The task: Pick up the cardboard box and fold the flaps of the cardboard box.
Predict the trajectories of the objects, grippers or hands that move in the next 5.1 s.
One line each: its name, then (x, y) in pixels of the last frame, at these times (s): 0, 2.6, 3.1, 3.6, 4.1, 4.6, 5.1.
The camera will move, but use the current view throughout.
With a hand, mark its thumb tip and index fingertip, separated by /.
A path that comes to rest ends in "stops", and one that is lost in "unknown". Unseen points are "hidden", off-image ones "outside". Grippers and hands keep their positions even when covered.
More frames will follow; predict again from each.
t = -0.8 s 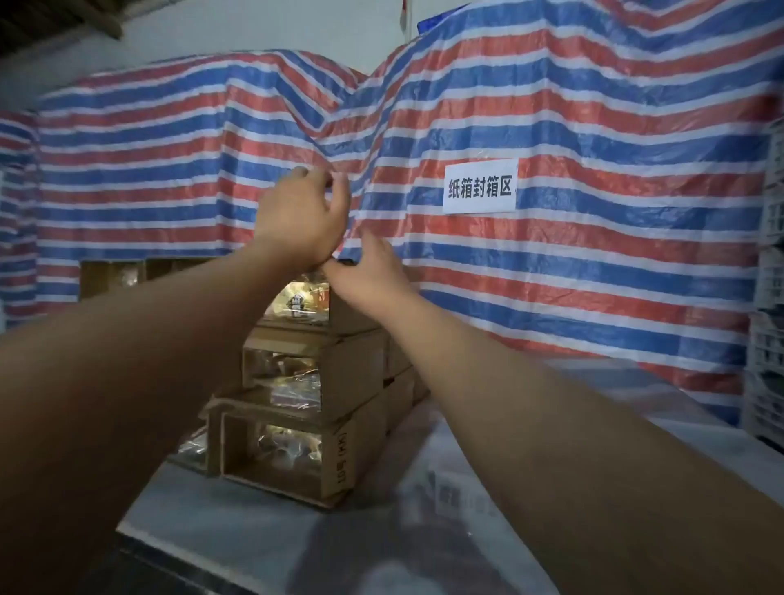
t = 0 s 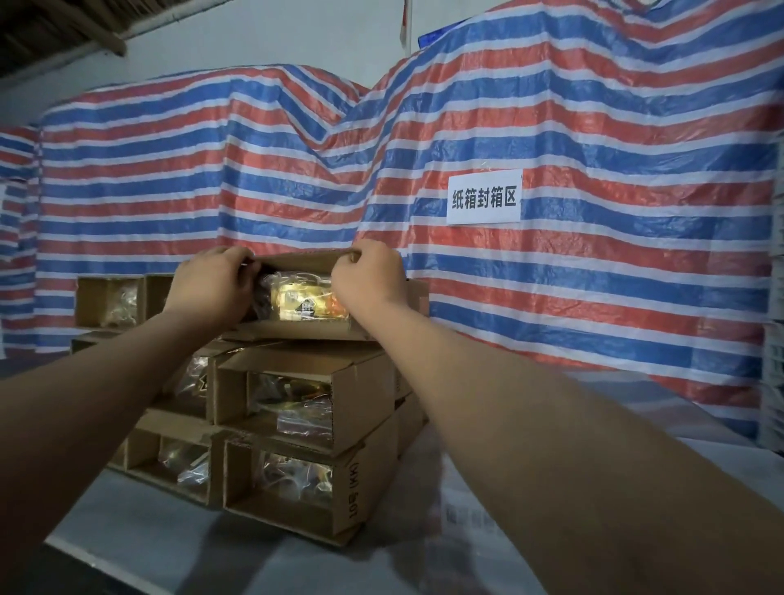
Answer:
small brown cardboard box: (312, 298) hidden hidden (582, 502) (588, 503) (601, 514) (598, 511)

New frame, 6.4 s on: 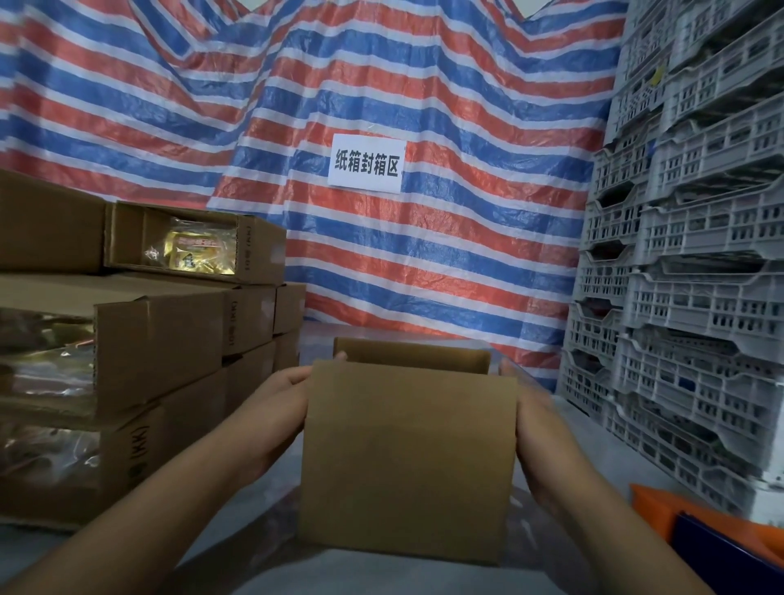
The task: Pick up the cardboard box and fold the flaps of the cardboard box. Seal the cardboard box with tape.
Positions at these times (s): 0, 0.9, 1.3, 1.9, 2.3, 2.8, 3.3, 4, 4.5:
small brown cardboard box: (409, 450) (406, 462) (406, 469) (408, 476) (407, 478) (407, 480) (408, 476) stops
orange and blue tape dispenser: (718, 542) (718, 542) (718, 542) (718, 542) (718, 542) outside (721, 541) (451, 320) (406, 331)
left hand: (347, 360)/(367, 391) (347, 380)/(333, 338) (346, 374)/(357, 385) (489, 410)/(461, 352) (479, 432)/(460, 384) (479, 424)/(459, 386) (463, 372)/(458, 374) (343, 285)/(391, 331) (370, 303)/(397, 325)
right hand: (491, 362)/(469, 393) (465, 395)/(483, 345) (471, 392)/(464, 371) (477, 389)/(460, 381) (475, 386)/(467, 370) (679, 508)/(779, 537) (621, 467)/(687, 516) (446, 260)/(442, 315) (408, 266)/(417, 319)

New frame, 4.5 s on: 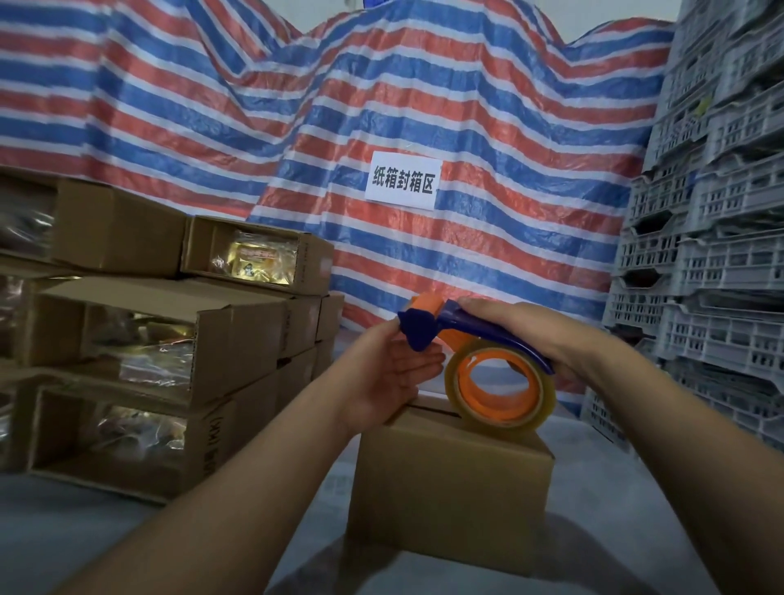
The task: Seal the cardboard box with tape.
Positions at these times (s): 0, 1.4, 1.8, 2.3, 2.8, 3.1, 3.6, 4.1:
orange and blue tape dispenser: (483, 361) (519, 361) (525, 350) (528, 355) (514, 365) (504, 369) (498, 380) (496, 384)
left hand: (421, 323)/(443, 345) (435, 347)/(441, 355) (435, 346)/(446, 351) (436, 358)/(442, 352) (400, 362)/(392, 341) (370, 351)/(363, 327) (344, 399)/(343, 383) (345, 410)/(343, 390)
right hand: (460, 293)/(461, 340) (459, 305)/(496, 344) (467, 288)/(511, 327) (478, 288)/(512, 335) (476, 302)/(494, 350) (456, 311)/(474, 349) (438, 331)/(470, 364) (434, 333)/(457, 362)

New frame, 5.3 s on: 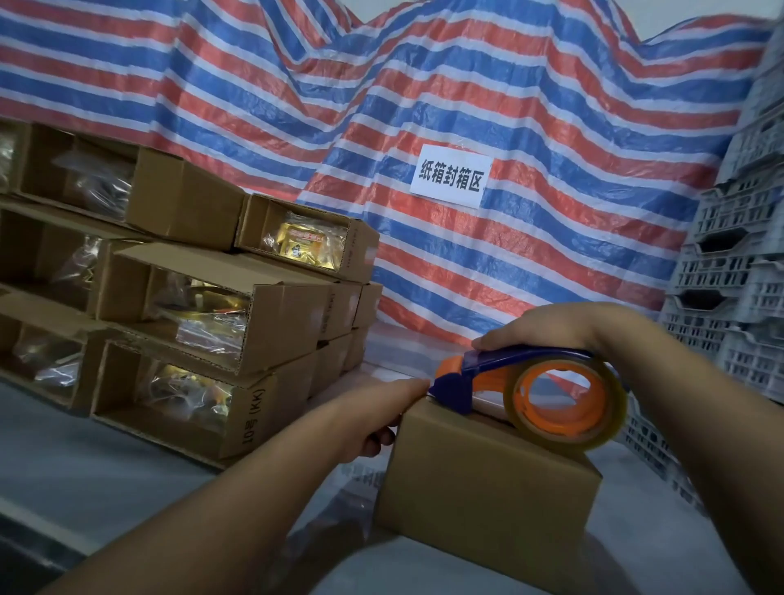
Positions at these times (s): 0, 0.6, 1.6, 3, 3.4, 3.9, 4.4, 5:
small brown cardboard box: (488, 493) (492, 488) (496, 489) (490, 482) (489, 483) (487, 480) (498, 487) (455, 429)
orange and blue tape dispenser: (537, 393) (649, 415) (666, 476) (674, 569) (707, 590) stops
left hand: (435, 381)/(420, 413) (426, 387)/(423, 417) (557, 460)/(514, 400) (623, 492)/(603, 447) (623, 538)/(598, 445) (595, 526)/(593, 413) (456, 454)/(434, 398) (419, 375)/(407, 390)
right hand: (470, 336)/(486, 360) (578, 356)/(622, 402) (637, 413)/(640, 438) (666, 529)/(754, 587) (678, 386)/(620, 389) (593, 416)/(544, 436) (592, 464)/(553, 444) (508, 407)/(498, 428)

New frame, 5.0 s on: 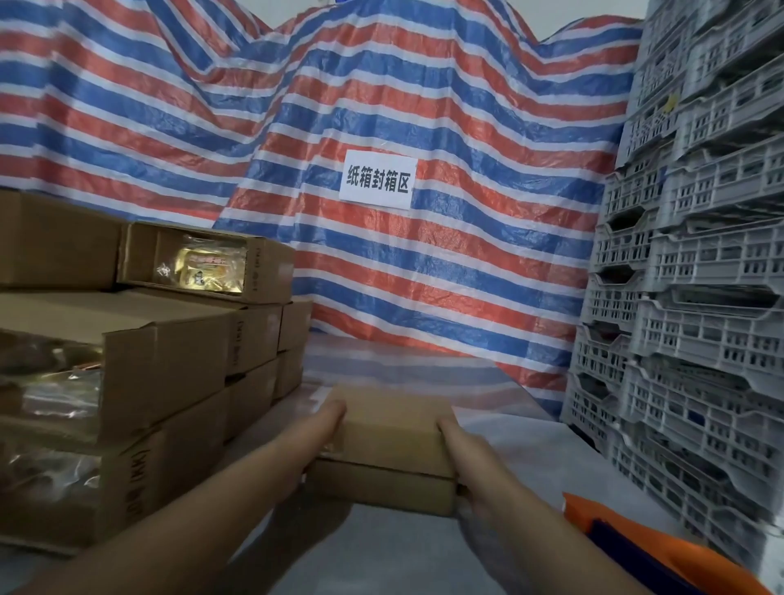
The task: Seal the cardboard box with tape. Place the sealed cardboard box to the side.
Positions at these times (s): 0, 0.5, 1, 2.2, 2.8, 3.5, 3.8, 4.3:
small brown cardboard box: (386, 449) (371, 402) (365, 382) (354, 378) stops
small brown cardboard box: (51, 240) (51, 240) (51, 240) (51, 240) (51, 240) (51, 240) (44, 255) (39, 233)
left hand: (343, 397)/(335, 415) (338, 363)/(323, 382) (332, 353)/(327, 365) (300, 435)/(274, 483) (240, 453)/(215, 505) outside outside outside
right hand: (437, 416)/(432, 438) (412, 376)/(413, 394) (403, 361)/(402, 377) (403, 482)/(418, 537) (410, 505)/(431, 549) (17, 195)/(77, 191) outside outside

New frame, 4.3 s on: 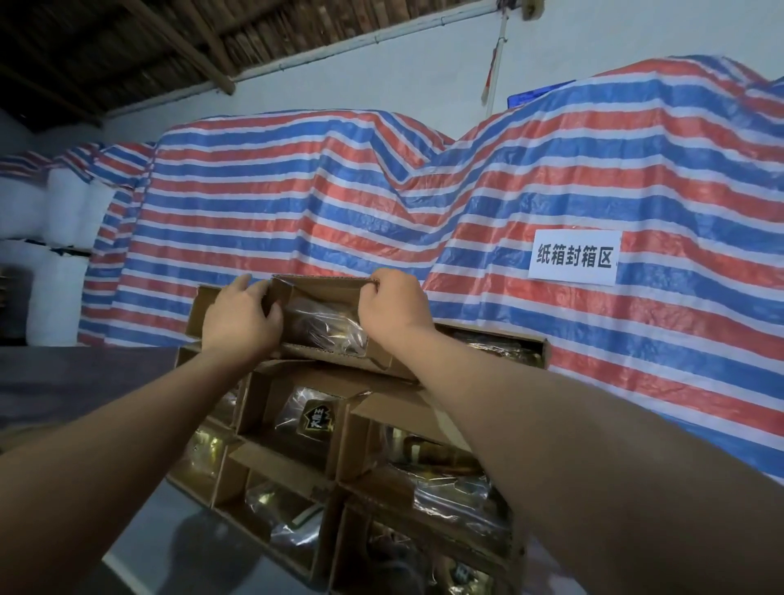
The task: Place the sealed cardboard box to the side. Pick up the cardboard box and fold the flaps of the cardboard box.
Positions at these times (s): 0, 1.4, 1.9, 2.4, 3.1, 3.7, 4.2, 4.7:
small brown cardboard box: (328, 324) outside outside outside outside outside outside outside
left hand: (276, 296)/(271, 285) outside unknown
right hand: (371, 281)/(367, 299) outside unknown

